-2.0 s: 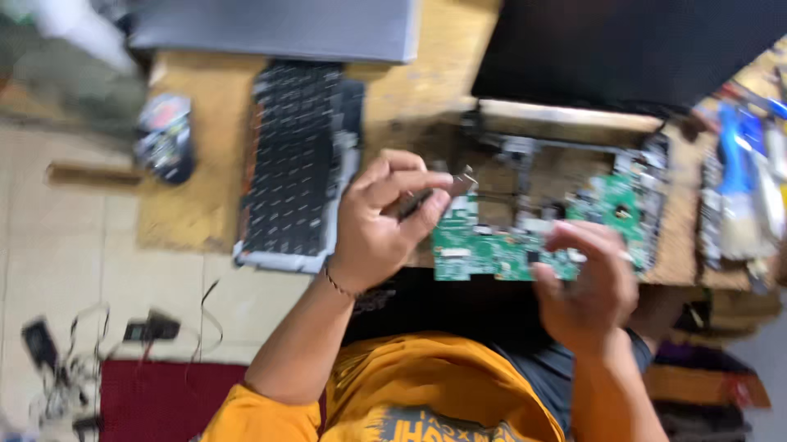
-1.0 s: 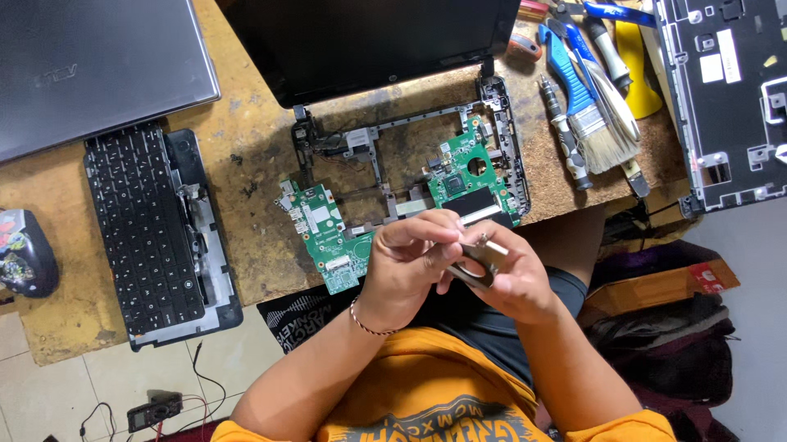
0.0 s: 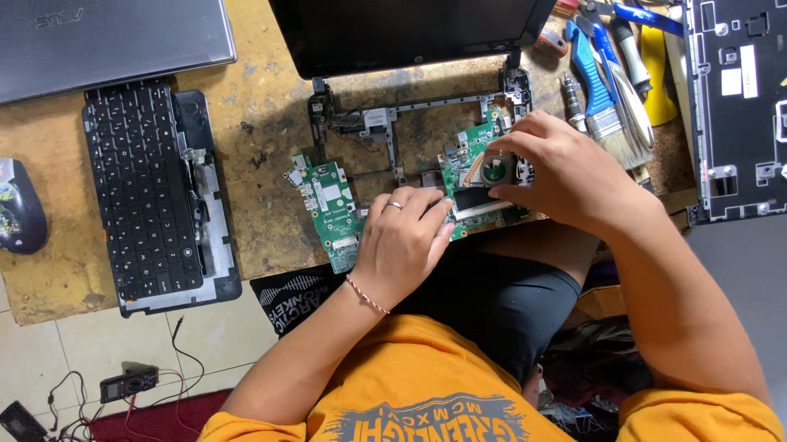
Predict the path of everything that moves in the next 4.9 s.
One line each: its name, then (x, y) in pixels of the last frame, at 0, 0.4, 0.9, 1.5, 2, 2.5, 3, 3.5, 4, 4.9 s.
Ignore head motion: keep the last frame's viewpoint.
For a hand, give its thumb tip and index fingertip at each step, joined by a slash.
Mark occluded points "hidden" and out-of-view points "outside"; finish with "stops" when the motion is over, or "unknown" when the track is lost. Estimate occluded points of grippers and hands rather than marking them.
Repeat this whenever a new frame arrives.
left hand: (449, 226)/(448, 204) (450, 212)/(452, 188) (451, 213)/(450, 186) (451, 213)/(458, 177) (451, 214)/(460, 175) (451, 214)/(463, 173) (452, 214)/(459, 175) (451, 216)/(460, 176) (452, 215)/(448, 168) (452, 216)/(448, 170)
right hand: (496, 195)/(492, 149) (498, 193)/(488, 150) (496, 192)/(488, 148) (496, 190)/(486, 146) (498, 183)/(488, 144) (499, 176)/(487, 141) (499, 176)/(487, 141) (506, 167)/(501, 143) stops

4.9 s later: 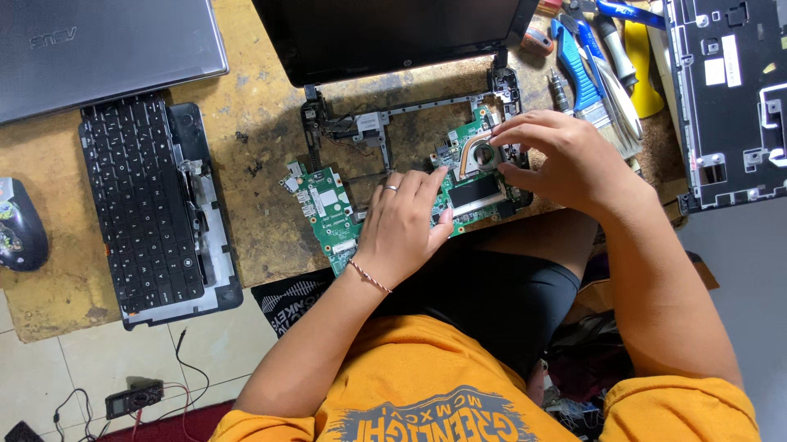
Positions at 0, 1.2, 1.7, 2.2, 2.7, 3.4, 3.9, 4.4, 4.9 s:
gray and black precision screwdriver: (559, 95) (567, 128) (607, 121) (532, 171) (519, 173) (504, 166) (492, 169) (495, 169) (501, 171)
right hand: (500, 166)/(493, 143) (563, 153)/(583, 146) (623, 147)/(635, 127) (544, 185)/(568, 174) (533, 185)/(546, 174) (526, 172)/(537, 171) (513, 182)/(515, 166) (500, 181)/(535, 167) (490, 173)/(553, 169)

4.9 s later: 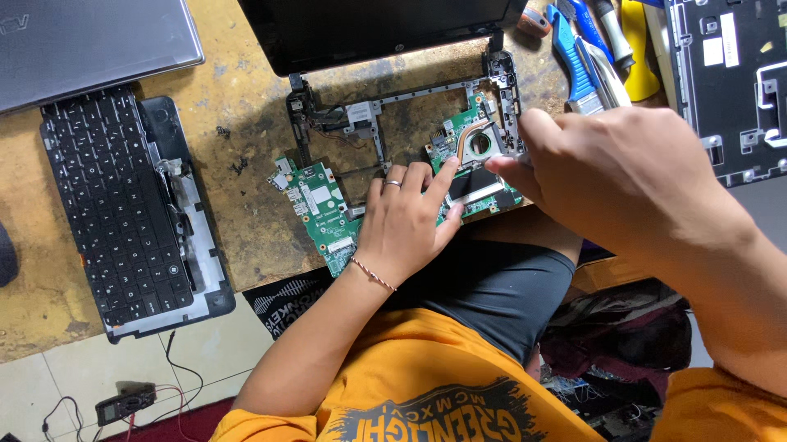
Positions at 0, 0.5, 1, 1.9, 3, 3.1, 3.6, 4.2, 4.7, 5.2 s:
right hand: (498, 161)/(564, 155) (499, 162)/(563, 146) (500, 182)/(532, 133) (528, 163)/(560, 144) (527, 163)/(543, 145) (525, 156)/(555, 141) (502, 158)/(550, 142) (511, 162)/(546, 122) (513, 160)/(547, 140) (501, 162)/(556, 139)

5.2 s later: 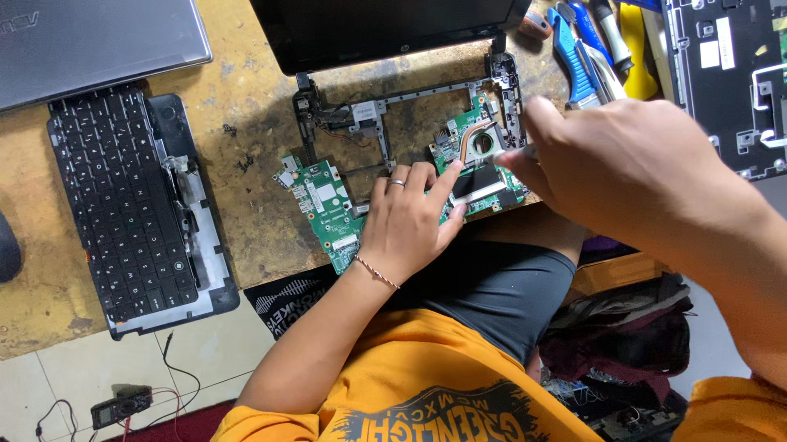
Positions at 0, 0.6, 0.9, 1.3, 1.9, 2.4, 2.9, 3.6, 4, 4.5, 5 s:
gray and black precision screwdriver: (523, 151) (523, 146) (523, 151) (517, 153) (532, 151) (514, 142) (508, 144) (499, 155) (483, 151) (487, 150) (498, 143)
right hand: (507, 159)/(561, 137) (506, 147)/(572, 138) (510, 162)/(566, 143) (509, 167)/(554, 146) (526, 169)/(542, 146) (505, 157)/(520, 136) (500, 151)/(518, 143) (500, 154)/(514, 153) (473, 153)/(501, 132) (488, 155)/(509, 141) (494, 149)/(514, 132)

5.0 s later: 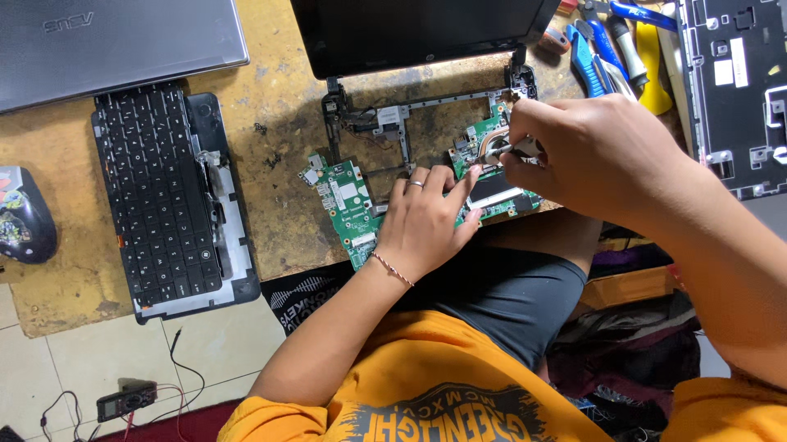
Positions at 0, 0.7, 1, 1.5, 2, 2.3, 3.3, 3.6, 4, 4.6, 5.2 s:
gray and black precision screwdriver: (515, 149) (516, 147) (515, 146) (515, 146) (500, 151) (496, 147) (512, 148) (521, 142) (559, 131) (596, 134) (594, 142)
left hand: (477, 209)/(474, 172) (478, 211)/(474, 173) (478, 211)/(474, 173) (478, 211)/(474, 172) (477, 211)/(475, 172) (476, 213)/(474, 174) (479, 210)/(476, 173) (479, 210)/(475, 171) (471, 199)/(474, 177) (479, 185)/(480, 172) (481, 180)/(489, 182)
right hand: (511, 154)/(531, 138) (505, 158)/(527, 139) (508, 154)/(528, 135) (506, 155)/(527, 138) (481, 154)/(534, 143) (486, 158)/(521, 123) (510, 153)/(531, 131) (520, 150)/(530, 128) (562, 132)/(586, 116) (630, 119)/(640, 109) (630, 127)/(639, 115)

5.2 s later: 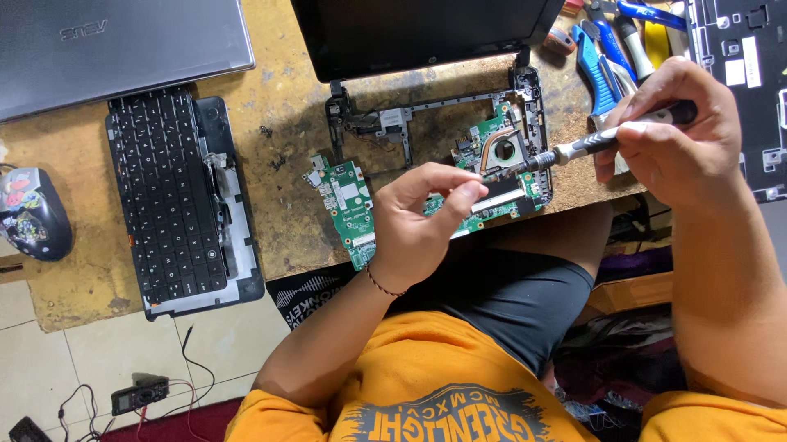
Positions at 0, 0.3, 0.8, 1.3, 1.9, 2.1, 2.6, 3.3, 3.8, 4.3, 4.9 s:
gray and black precision screwdriver: (588, 145) (573, 147) (547, 144) (548, 148) (550, 151) (551, 155) (551, 169) (553, 180) (552, 183) (550, 187) (547, 194)
left hand: (472, 184)/(480, 185) (449, 185)/(468, 186) (450, 207)/(474, 193) (458, 200)/(464, 194) (393, 117)/(405, 123) (435, 140)/(432, 102) (499, 162)/(498, 146) (512, 179)/(512, 166) (522, 182)/(520, 168) (520, 176)/(520, 165) (528, 185)/(523, 171)
right hand: (624, 130)/(633, 118) (609, 141)/(618, 142) (573, 149)/(580, 151) (574, 152)/(579, 151) (577, 150)/(582, 147) (579, 157)/(584, 150) (573, 172)/(583, 163) (575, 176)/(571, 173) (576, 169)/(557, 180) (567, 170)/(551, 187) (555, 167)/(543, 201)

